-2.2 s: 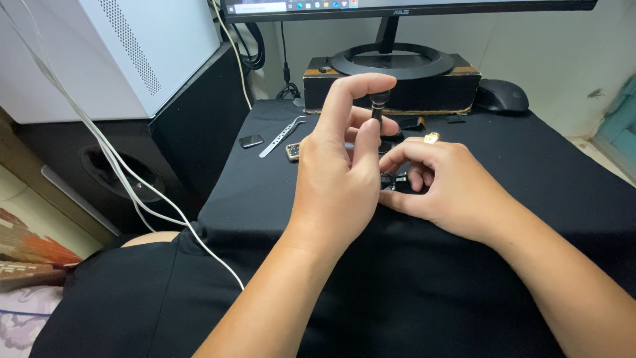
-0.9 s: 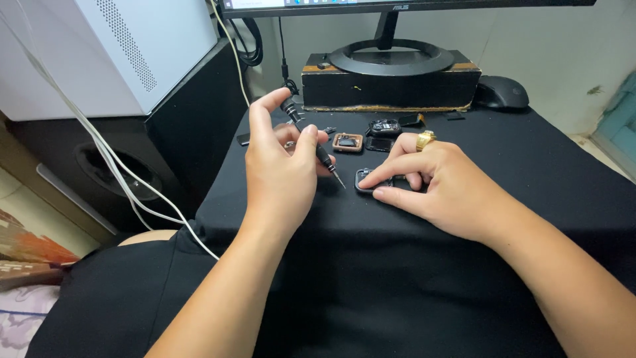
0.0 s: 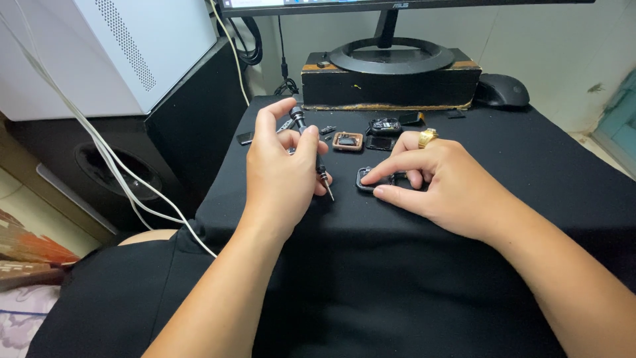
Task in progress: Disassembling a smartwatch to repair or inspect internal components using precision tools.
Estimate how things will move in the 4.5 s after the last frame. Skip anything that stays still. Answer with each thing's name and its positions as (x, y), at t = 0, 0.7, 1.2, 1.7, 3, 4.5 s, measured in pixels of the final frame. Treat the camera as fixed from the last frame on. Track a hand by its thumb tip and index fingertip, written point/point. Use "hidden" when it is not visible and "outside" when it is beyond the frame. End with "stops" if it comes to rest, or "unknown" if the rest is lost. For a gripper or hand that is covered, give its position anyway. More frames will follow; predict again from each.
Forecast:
black precision screwdriver: (314, 153) (309, 151) (308, 152) (304, 153) (254, 147) (298, 151)
dark gray smartwatch body: (373, 179) (373, 179) (374, 179) (375, 177) (346, 167) (319, 150)
pale gold smartwatch body with dotted black interior: hidden hidden hidden hidden (283, 141) (371, 183)
left hand: (311, 129)/(296, 104) (318, 132)/(313, 114) (317, 130)/(311, 114) (313, 126)/(304, 109) (293, 142)/(277, 154) (320, 121)/(334, 147)
right hand: (376, 192)/(361, 182) (376, 194)/(362, 183) (377, 195)/(366, 181) (380, 193)/(371, 184) (349, 178)/(338, 179) (378, 207)/(361, 177)

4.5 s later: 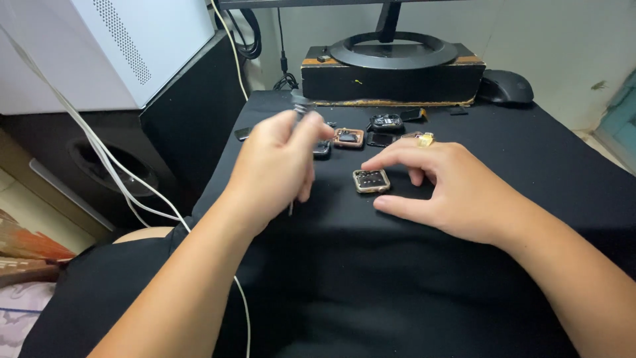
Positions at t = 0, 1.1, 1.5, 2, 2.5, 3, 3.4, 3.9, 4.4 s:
black precision screwdriver: (296, 147) (295, 148) (297, 148) (308, 114) (343, 121) (347, 124) (367, 122) (348, 126) (349, 125)
pale gold smartwatch body with dotted black interior: (371, 181) (377, 181) (383, 181) stops
left hand: (319, 117)/(334, 143) (297, 111)/(311, 127) (297, 112)/(311, 127) (324, 119)/(298, 76) (355, 134)/(324, 63) (357, 139)/(333, 66) (364, 139)/(374, 64) (355, 137)/(333, 67) (357, 138)/(335, 66)
right hand: (378, 205)/(361, 174) (385, 197)/(369, 165) (390, 194)/(366, 167) (381, 194)/(368, 174) stops

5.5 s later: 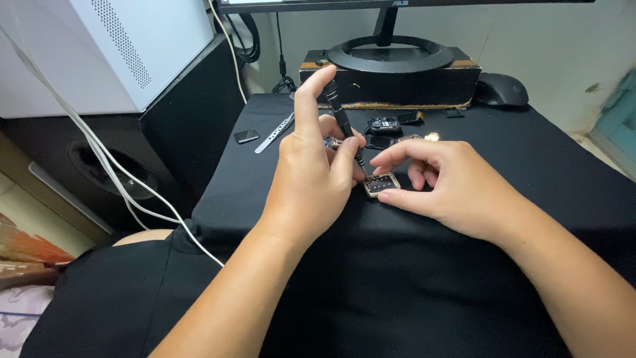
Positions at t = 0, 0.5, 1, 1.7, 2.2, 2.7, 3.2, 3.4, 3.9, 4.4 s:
black precision screwdriver: (345, 126) (367, 123) (357, 124) (355, 124) (353, 124) (355, 124) (352, 124) (354, 124) (354, 125) (359, 123)
left hand: (350, 142)/(333, 73) (368, 142)/(375, 66) (363, 138)/(354, 67) (365, 139)/(351, 66) (364, 143)/(346, 66) (355, 141)/(349, 66) (362, 144)/(346, 68) (353, 143)/(348, 67) (363, 145)/(347, 66) (356, 139)/(355, 64)
right hand: (382, 199)/(372, 172) (382, 198)/(374, 174) (381, 199)/(370, 185) stops

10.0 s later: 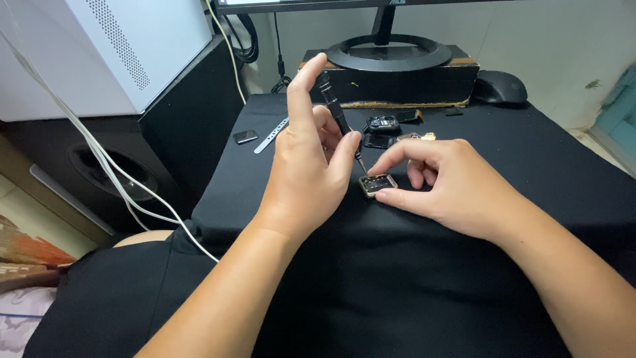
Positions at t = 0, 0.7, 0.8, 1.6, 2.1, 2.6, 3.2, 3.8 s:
black precision screwdriver: (341, 121) (343, 121) (345, 122) (351, 122) (347, 121) (342, 122) (341, 124) (290, 116)
left hand: (352, 138)/(321, 61) (352, 138)/(326, 63) (355, 141)/(330, 65) (351, 142)/(343, 60) (353, 139)/(341, 62) (360, 139)/(330, 63) (359, 141)/(327, 67) (307, 118)/(286, 89)
right hand: (379, 199)/(373, 181) (380, 197)/(380, 165) (380, 196)/(381, 166) (377, 196)/(380, 169) (380, 197)/(381, 169) (378, 197)/(381, 169) (381, 198)/(381, 172) (377, 197)/(375, 164)

